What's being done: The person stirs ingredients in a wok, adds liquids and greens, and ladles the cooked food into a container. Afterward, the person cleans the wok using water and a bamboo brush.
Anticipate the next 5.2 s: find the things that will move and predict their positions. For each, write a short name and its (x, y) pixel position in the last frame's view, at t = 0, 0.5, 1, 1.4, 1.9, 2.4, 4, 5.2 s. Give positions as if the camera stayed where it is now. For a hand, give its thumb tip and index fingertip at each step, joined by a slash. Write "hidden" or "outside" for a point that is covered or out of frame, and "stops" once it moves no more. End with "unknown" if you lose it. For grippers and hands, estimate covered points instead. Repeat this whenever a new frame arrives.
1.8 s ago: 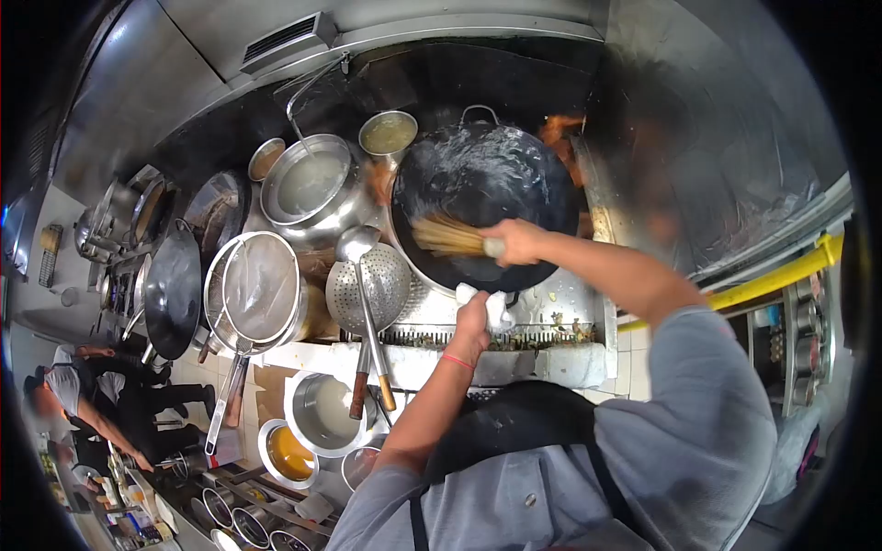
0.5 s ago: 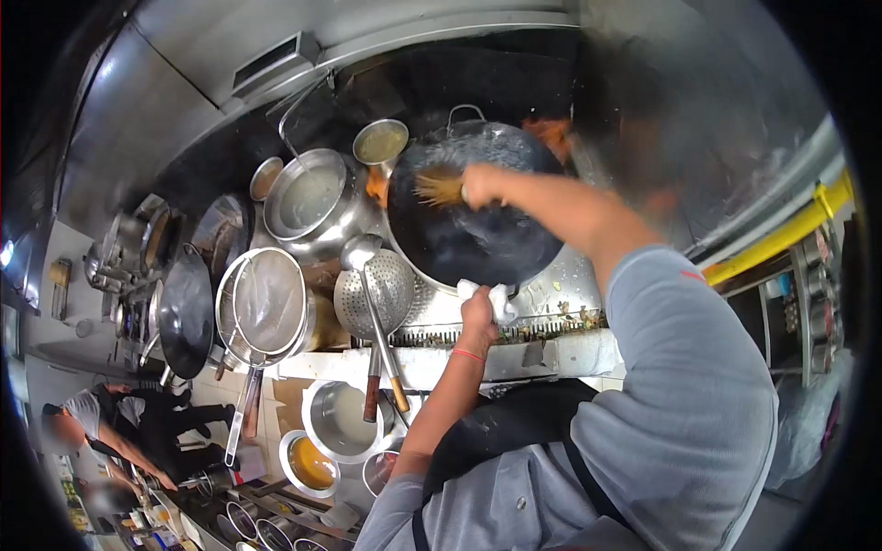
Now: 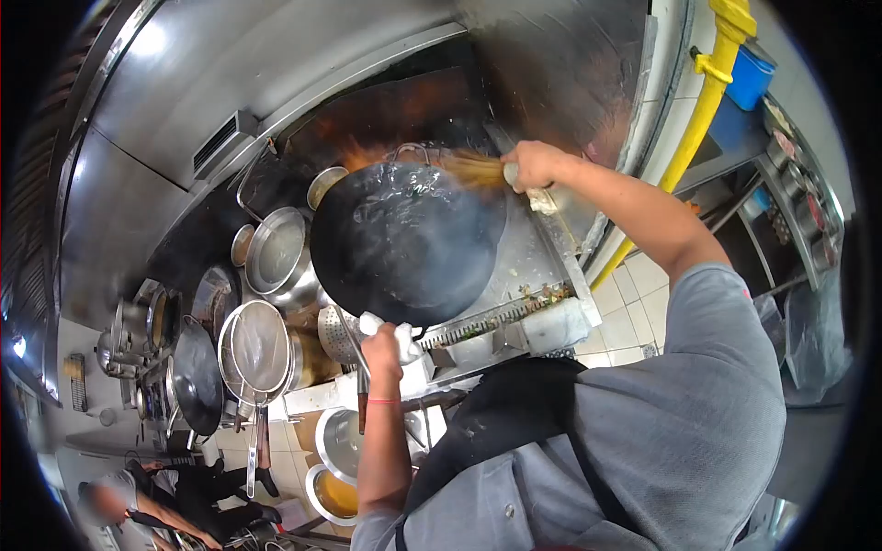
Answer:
large black wok: (408, 240) (406, 235) (431, 215) (395, 251) (419, 225) stops
bamboo wok brush: (480, 171) (477, 177) (496, 194) (465, 291) (390, 95) (438, 128) (501, 161) (537, 267)
white cloth: (395, 337) (390, 334) (406, 327) (381, 351) (426, 305) (429, 305) (410, 360) (407, 380)
left hand: (390, 323)/(397, 331) (387, 328)/(386, 333) (419, 331)/(395, 330) (391, 344)/(388, 343) (415, 291)/(426, 296) (420, 290)/(430, 290) (424, 372)/(389, 358) (507, 531)/(497, 531)
right hand: (522, 190)/(503, 164) (500, 194)/(501, 172) (500, 235)/(513, 216) (512, 291)/(492, 267) (411, 123)/(415, 98) (457, 167)/(461, 162) (525, 201)/(527, 178) (567, 378)/(556, 380)

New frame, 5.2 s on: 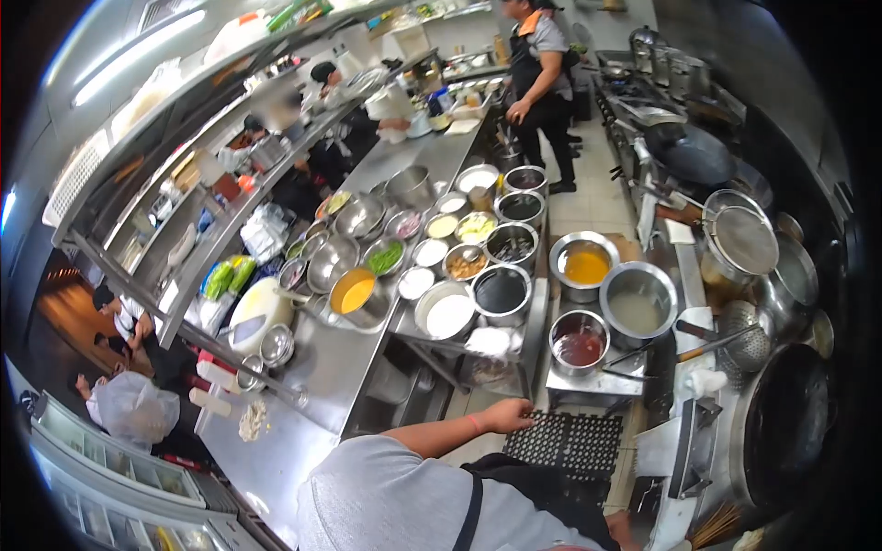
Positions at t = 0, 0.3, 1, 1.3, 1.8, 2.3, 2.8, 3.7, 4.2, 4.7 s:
left hand: (533, 423)/(530, 410) (452, 445)/(448, 432) outside outside outside outside (232, 550)/(246, 550) (184, 503)/(189, 498) (181, 485)/(187, 482) (182, 455)/(190, 456)
right hand: (606, 522)/(610, 511) (581, 499)/(585, 498) (535, 482)/(543, 476) (496, 526)/(499, 514) (422, 545)/(417, 536) outside (244, 543)/(244, 534) (199, 509)/(213, 511) (184, 481)/(200, 485) (186, 451)/(201, 458)

